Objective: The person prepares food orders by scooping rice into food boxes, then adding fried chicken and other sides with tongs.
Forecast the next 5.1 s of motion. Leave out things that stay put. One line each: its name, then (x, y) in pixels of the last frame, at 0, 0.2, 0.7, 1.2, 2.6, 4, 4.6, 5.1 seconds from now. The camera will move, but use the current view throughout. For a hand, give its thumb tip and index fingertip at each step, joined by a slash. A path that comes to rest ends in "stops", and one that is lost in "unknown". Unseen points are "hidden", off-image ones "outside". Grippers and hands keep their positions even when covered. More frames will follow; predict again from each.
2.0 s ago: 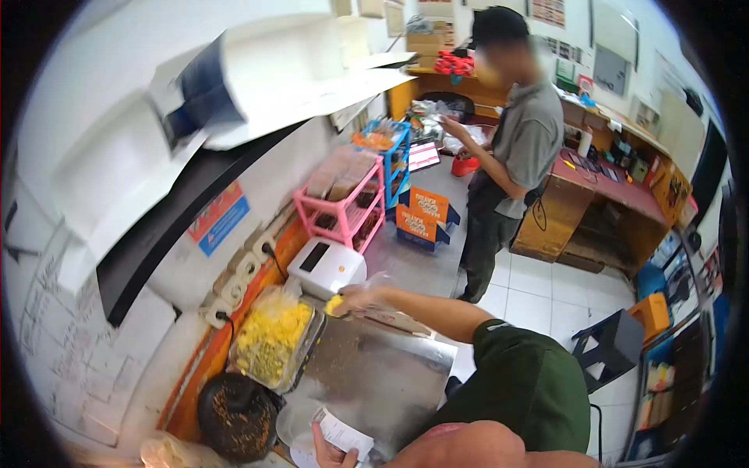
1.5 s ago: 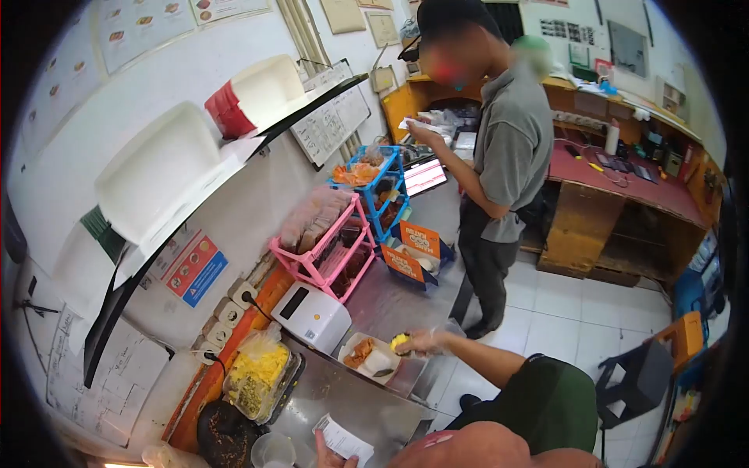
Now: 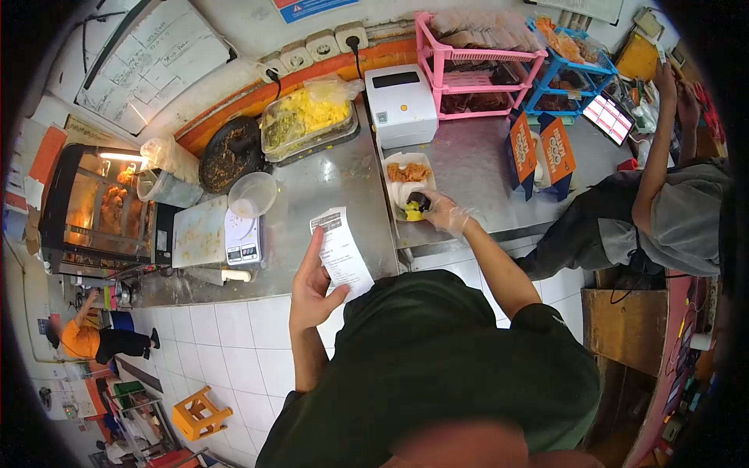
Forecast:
white paper order receipt: (341, 250) (349, 253) (383, 270) (381, 262) (203, 159) (226, 365) (279, 356) (321, 347)
black serving scoop: (418, 202) (420, 193) (435, 188) (470, 179) (297, 197) (378, 222) (469, 179) (361, 174)
left hand: (348, 287)/(319, 228) (357, 291)/(326, 232) (382, 303)/(352, 242) (387, 300)/(359, 235) (239, 204)/(174, 168) (258, 371)/(214, 378) (381, 417)/(367, 421) (319, 353)/(307, 341)
right hand: (425, 212)/(418, 190) (420, 208)/(419, 185) (454, 198)/(457, 180) (485, 192)/(484, 159) (252, 223)/(268, 168) (383, 259)/(361, 204) (472, 198)/(469, 162) (360, 180)/(348, 159)

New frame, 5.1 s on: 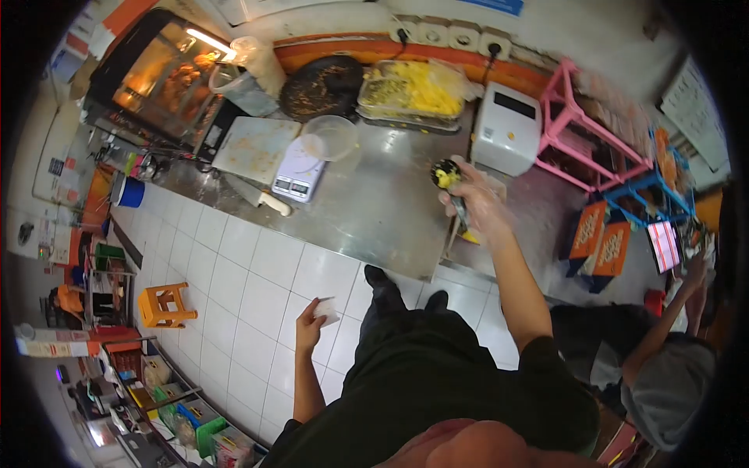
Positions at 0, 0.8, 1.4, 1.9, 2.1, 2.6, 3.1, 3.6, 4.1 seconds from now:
white paper order receipt: (326, 311) (218, 172) (214, 146) (238, 147) (247, 143) (298, 127) (428, 141) (462, 184) (475, 186)
black serving scoop: (446, 175) (383, 90) stops
left hand: (323, 316)/(316, 299) (225, 198)/(210, 157) (216, 181)/(208, 130) (239, 175)/(238, 129) (247, 175)/(250, 131) (295, 171)/(303, 112) (418, 196)/(437, 127) (465, 236)/(467, 167) (477, 232)/(472, 150)
right hand: (455, 189)/(451, 161) (361, 154)/(379, 145) (380, 177)/(398, 168) (410, 186)/(428, 178) (418, 195)/(435, 186) (466, 215)/(479, 208) (517, 244)/(521, 235) (513, 249)/(517, 231) (499, 242)/(502, 225)

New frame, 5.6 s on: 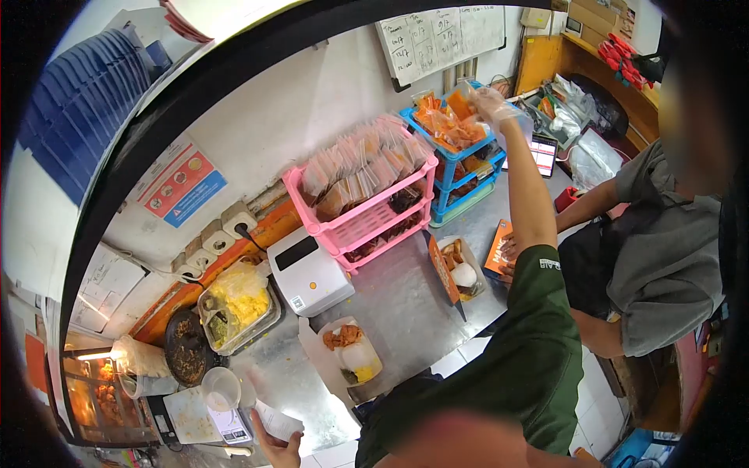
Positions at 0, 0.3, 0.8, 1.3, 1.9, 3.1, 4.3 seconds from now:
white paper order receipt: (279, 422) (280, 412) (288, 422) (354, 428) (431, 378) (410, 374) (418, 371)
open paper meal box with chicken and rice: (350, 351) (350, 351) (350, 351) (350, 351) (400, 322) (406, 316) (405, 315)
orange sauce packet: (461, 103) (471, 96) (364, 264) (359, 372) (415, 338) (411, 332) (408, 332)
left hand: (294, 435)/(248, 410) (295, 426)/(250, 399) (310, 436)/(262, 411) (361, 436)/(350, 416) (430, 382)/(436, 362) (418, 378)/(406, 362) (417, 356)/(409, 358)
right hand: (466, 98)/(470, 105) (476, 86)/(470, 88) (363, 261)/(364, 249) (369, 349)/(369, 338) (428, 335)/(428, 320) (428, 339)/(432, 333) (424, 340)/(428, 336)

